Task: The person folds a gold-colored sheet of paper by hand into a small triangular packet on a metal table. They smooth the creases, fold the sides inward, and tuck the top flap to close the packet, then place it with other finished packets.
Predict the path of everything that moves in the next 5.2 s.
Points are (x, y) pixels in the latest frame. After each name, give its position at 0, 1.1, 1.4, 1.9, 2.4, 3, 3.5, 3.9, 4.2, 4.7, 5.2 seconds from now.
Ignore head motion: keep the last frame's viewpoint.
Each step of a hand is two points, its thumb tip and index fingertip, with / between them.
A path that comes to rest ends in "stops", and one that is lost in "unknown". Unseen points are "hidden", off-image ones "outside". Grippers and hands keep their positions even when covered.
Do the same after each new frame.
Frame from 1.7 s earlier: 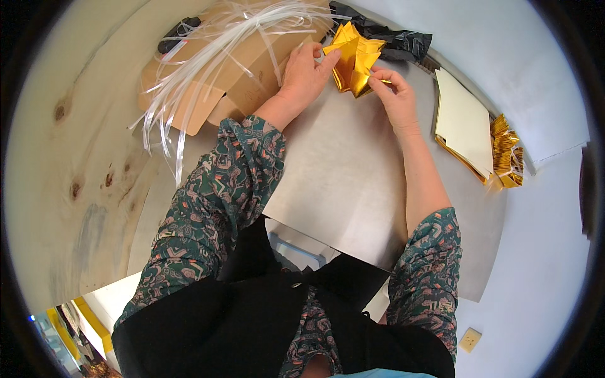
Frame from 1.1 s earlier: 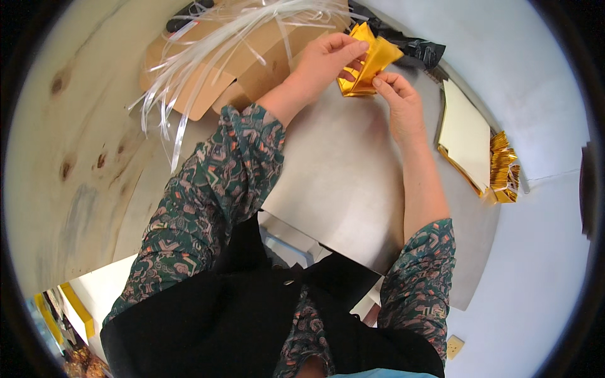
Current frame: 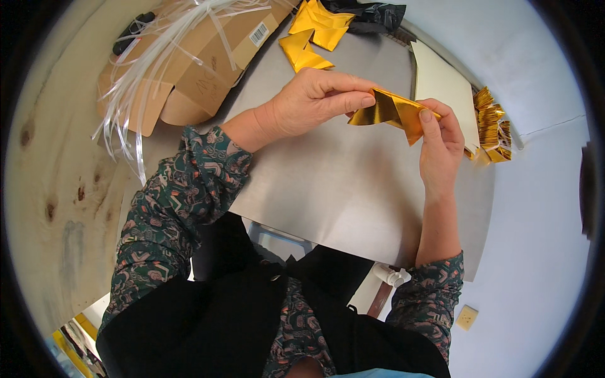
folded gold paper packet: (395, 111) (391, 113) (389, 115) (383, 131) (383, 133) (383, 138) stops
left hand: (368, 103)/(379, 96) (369, 103)/(370, 102) (368, 106)/(371, 107) (375, 124)/(374, 123) (375, 124)/(372, 126) (377, 130)/(373, 130) (375, 126)/(383, 122) (374, 126)/(379, 124) (373, 125)/(376, 125) (375, 126)/(382, 120) (371, 124)/(372, 125)
right hand: (425, 113)/(419, 102) (420, 118)/(414, 106) (416, 118)/(414, 106) (391, 129)/(395, 117) (393, 126)/(394, 117) (388, 131)/(391, 126) stops

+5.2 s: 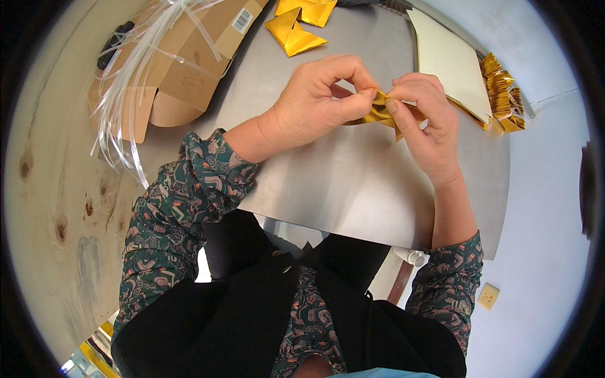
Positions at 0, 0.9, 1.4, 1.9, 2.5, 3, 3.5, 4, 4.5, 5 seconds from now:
folded gold paper packet: (382, 111) (381, 109) (385, 98) (345, 16) (296, 40) (309, 21) (300, 9) (297, 6) (285, 24) (294, 18)
folded gold paper packet: (292, 35) (292, 35) (292, 35) (292, 35) (300, 52) (313, 34) hidden hidden hidden hidden
left hand: (372, 95)/(373, 96) (372, 91)/(374, 90) (368, 90)/(368, 87) (334, 60)/(330, 58) (284, 41)/(275, 31) (289, 28)/(275, 17) (286, 22)/(261, 2) (289, 23)/outside (301, 46)/(299, 35) (300, 39)/(301, 29)
right hand: (391, 102)/(391, 99) (394, 104)/(395, 100) (402, 98)/(403, 71) (365, 55)/(355, 51) (321, 60)/(336, 37) (332, 33)/(349, 25) (312, 25)/(322, 14) (379, 45)/(380, 25) (436, 92)/(441, 77) (442, 92)/(448, 76)

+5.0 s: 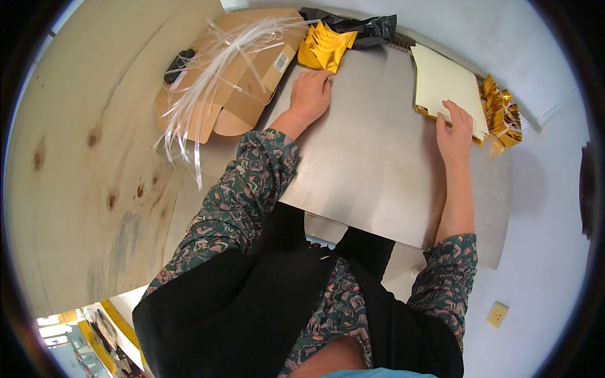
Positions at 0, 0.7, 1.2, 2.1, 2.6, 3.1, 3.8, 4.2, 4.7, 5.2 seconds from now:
gold foil sheet with cream back: (447, 87) (447, 87) (451, 89) (380, 163) (373, 186) (366, 193) (381, 217) (378, 213) (381, 222) (387, 231)
left hand: (326, 81)/(327, 72) (328, 80)/(327, 79) (320, 73)/(320, 70) (328, 188)/(345, 170) (397, 160)/(401, 135) (386, 168)/(389, 151) (396, 192)/(408, 181) (401, 182)/(407, 163) (397, 188)/(399, 180) (401, 197)/(403, 187)
right hand: (441, 116)/(445, 102) (439, 121)/(442, 108) (451, 114)/(452, 111) (426, 201)/(420, 195) (420, 208)/(420, 202) (420, 210)/(418, 205) (438, 186)/(439, 181) (439, 183)/(441, 176) (437, 187)/(441, 177) (442, 194)/(444, 189)

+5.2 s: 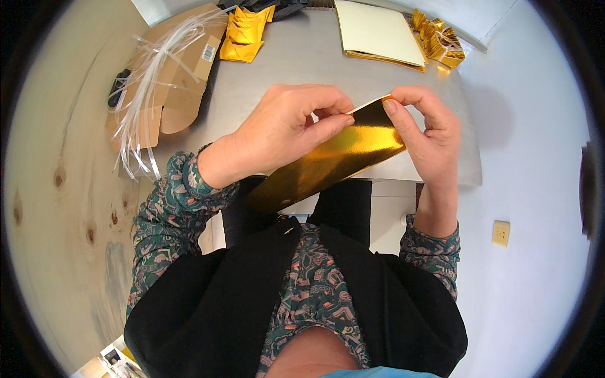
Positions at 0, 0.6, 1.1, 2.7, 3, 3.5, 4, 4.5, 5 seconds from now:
gold foil sheet with cream back: (331, 154) (332, 152) (331, 151) (354, 123) (352, 115) (354, 120) (353, 123) (353, 125) (348, 125)
left hand: (345, 122)/(345, 113) (337, 134)/(338, 124) (336, 131)/(338, 122) (272, 112)/(271, 90) (281, 101)/(279, 93) (298, 110)/(305, 95) (321, 117)/(341, 109) (353, 121)/(358, 111) (357, 130)/(363, 113)
right hand: (387, 106)/(389, 101) (392, 99)/(394, 99) (391, 100)/(393, 99) (472, 113)/(466, 110) (438, 98)/(434, 99) (399, 96)/(400, 104) (399, 101)/(401, 105) (398, 100)/(404, 103) (364, 115)/(367, 111)

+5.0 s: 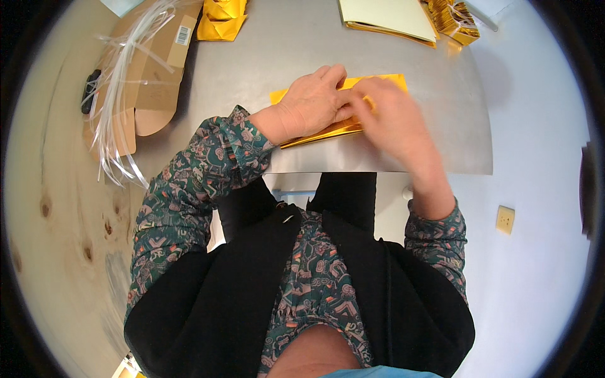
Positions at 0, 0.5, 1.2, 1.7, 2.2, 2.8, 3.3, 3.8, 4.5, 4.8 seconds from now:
gold foil sheet with cream back: (342, 107) (350, 109) (347, 108) (347, 110) (348, 108) (348, 110) (344, 110) (345, 107) (351, 102) (356, 100)
left hand: (353, 113)/(360, 92) (358, 125)/(364, 89) (356, 135)/(361, 90) (358, 133)/(365, 89) (353, 131)/(361, 86) (341, 149)/(348, 95) (316, 152)/(325, 81) (316, 112)/(315, 64) (330, 126)/(343, 100) (327, 126)/(340, 101)
right hand: (363, 97)/(365, 92) (354, 141)/(362, 116) (404, 135)/(412, 113) (374, 106)/(375, 79) (363, 121)/(377, 75) (359, 133)/(374, 76) (357, 132)/(370, 79) (358, 130)/(370, 78) (366, 133)/(368, 98) (343, 159)/(345, 123)

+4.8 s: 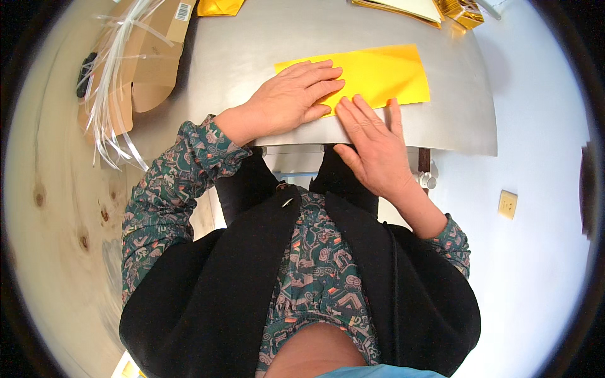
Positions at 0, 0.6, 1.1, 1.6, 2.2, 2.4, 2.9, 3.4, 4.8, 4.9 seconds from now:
gold foil sheet with cream back: (357, 80) (355, 81) (356, 82) (351, 76) (348, 61) (344, 77) (322, 72) (329, 59) (323, 55) (325, 55)
left hand: (324, 108)/(340, 81) (326, 107)/(349, 91) (324, 107)/(355, 106) (310, 113)/(333, 106) (290, 132)/(299, 99) (284, 124)/(298, 106) (272, 54)/(275, 48) (288, 64)/(293, 49) (258, 67)/(279, 44) (255, 68)/(275, 45)
right hand: (339, 145)/(343, 105) (418, 121)/(427, 95) (376, 133)/(378, 106) (368, 125)/(367, 100) (365, 110)/(364, 84) (371, 120)/(370, 93) (397, 83)/(392, 74) (367, 43)/(363, 36) (383, 69)/(373, 52) (385, 70)/(375, 50)

